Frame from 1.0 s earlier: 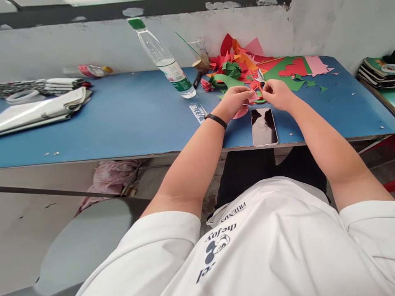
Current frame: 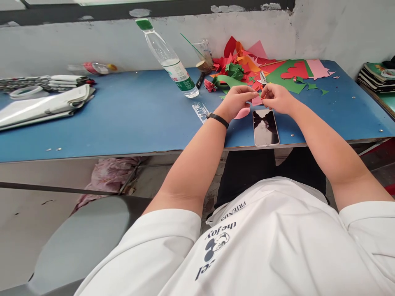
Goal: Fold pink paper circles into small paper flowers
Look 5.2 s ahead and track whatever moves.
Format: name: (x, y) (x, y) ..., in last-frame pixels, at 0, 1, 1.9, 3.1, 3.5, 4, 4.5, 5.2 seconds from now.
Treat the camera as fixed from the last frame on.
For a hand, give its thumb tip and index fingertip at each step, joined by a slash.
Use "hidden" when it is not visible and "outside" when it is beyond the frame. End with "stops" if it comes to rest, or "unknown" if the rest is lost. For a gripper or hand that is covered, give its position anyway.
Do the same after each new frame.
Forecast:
right hand: (260, 107)/(263, 99) (260, 105)/(262, 99) (248, 97)/(263, 95) (249, 96)/(261, 90) (252, 98)/(262, 92) (251, 98)/(262, 95) (256, 99)/(262, 97) (250, 104)/(264, 91)

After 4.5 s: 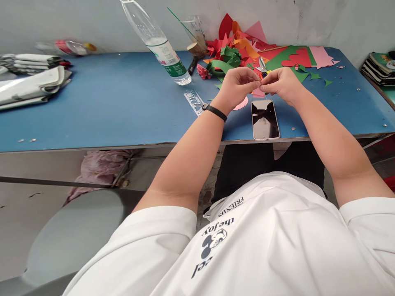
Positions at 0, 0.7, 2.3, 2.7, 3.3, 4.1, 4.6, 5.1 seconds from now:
small folded pink paper piece: (258, 91) (258, 92) (264, 79) (265, 78) (265, 83) stops
smartphone: (265, 119) (265, 119) (265, 118) (267, 114) (269, 107) stops
left hand: (264, 85)/(255, 83) (264, 87)/(253, 82) (261, 137)/(261, 115) unknown
right hand: (255, 89)/(262, 86) (249, 94)/(264, 80) (268, 78)/(273, 72) (263, 74)/(273, 71) (252, 76)/(272, 75) (255, 80)/(270, 78) (258, 77)/(270, 83) (257, 78)/(271, 82)

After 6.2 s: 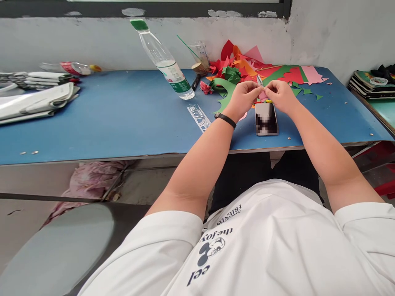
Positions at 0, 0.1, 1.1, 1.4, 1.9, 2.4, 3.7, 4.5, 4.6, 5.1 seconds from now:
left hand: (261, 88)/(259, 94) (261, 88)/(259, 94) (264, 95)/(260, 98) (267, 95)/(261, 97) (265, 99)/(261, 98) (266, 96)/(261, 96) (265, 93)/(259, 96) (265, 95)/(259, 99) (266, 95)/(258, 99) (268, 96)/(259, 100)
right hand: (255, 93)/(267, 92) (255, 93)/(267, 93) (258, 101)/(268, 97) (259, 101)/(268, 96) (260, 102)/(268, 99) (263, 100)/(268, 99) (267, 94)/(269, 96) (269, 93)/(270, 97) (269, 93)/(270, 96) (255, 93)/(268, 95)

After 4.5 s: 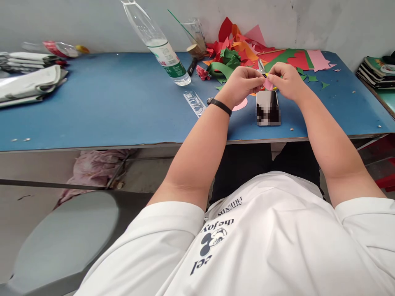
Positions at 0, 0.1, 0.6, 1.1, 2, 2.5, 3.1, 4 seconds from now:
left hand: (267, 82)/(260, 87) (268, 82)/(260, 86) (270, 83)/(260, 87) (269, 79)/(261, 87) (268, 76)/(261, 83) (268, 82)/(261, 83) (268, 77)/(258, 64) (267, 71)/(260, 72)
right hand: (271, 80)/(272, 84) (271, 80)/(272, 83) (256, 79)/(271, 82) (268, 81)/(271, 80) unknown

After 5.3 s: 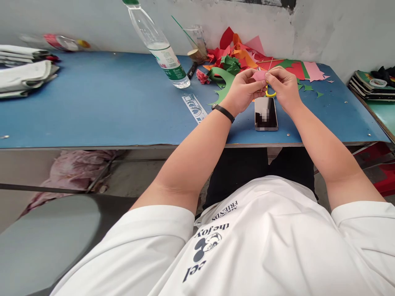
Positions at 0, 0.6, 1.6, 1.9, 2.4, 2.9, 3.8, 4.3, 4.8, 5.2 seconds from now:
small folded pink paper piece: (260, 76) (259, 78) (259, 81) (259, 81) (258, 79) (260, 80) (261, 82) (253, 88) (256, 92) (259, 92)
wooden toothpick: (270, 65) hidden hidden hidden (271, 69) (270, 69) (264, 122) (266, 119) (280, 115) (265, 91)
left hand: (271, 83)/(260, 78) (269, 85)/(257, 81) (271, 87)/(259, 87) (270, 86)/(259, 86) (266, 84)/(258, 85) (268, 85)/(260, 82) (266, 86)/(256, 85) (257, 85)/(259, 81) (260, 85)/(258, 82) (265, 85)/(260, 83)
right hand: (258, 72)/(266, 79) (257, 76)/(266, 79) (256, 80)/(268, 84) (258, 85)/(269, 85) (256, 78)/(267, 82) (254, 79)/(267, 83) (262, 83)/(264, 86) (262, 126)/(275, 109) (264, 114)/(275, 100) (261, 96)/(268, 95)

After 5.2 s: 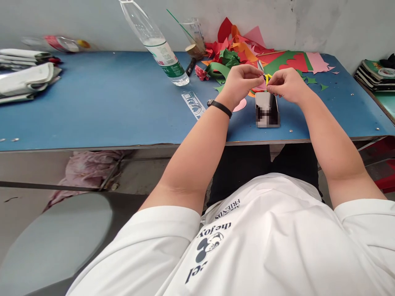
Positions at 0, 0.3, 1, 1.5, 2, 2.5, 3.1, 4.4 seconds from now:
left hand: (266, 79)/(261, 77) (266, 81)/(259, 79) (270, 80)/(263, 77) (266, 84)/(263, 80) (267, 80)/(260, 81) (263, 86)/(261, 78) (266, 84)/(263, 79) (269, 87)/(261, 83)
right hand: (262, 91)/(269, 90) (253, 90)/(270, 88) (258, 91)/(271, 88) (255, 91)/(270, 85) (258, 87)/(270, 85) (269, 86)/(274, 86) (272, 86)/(274, 87) (267, 86)/(275, 84)

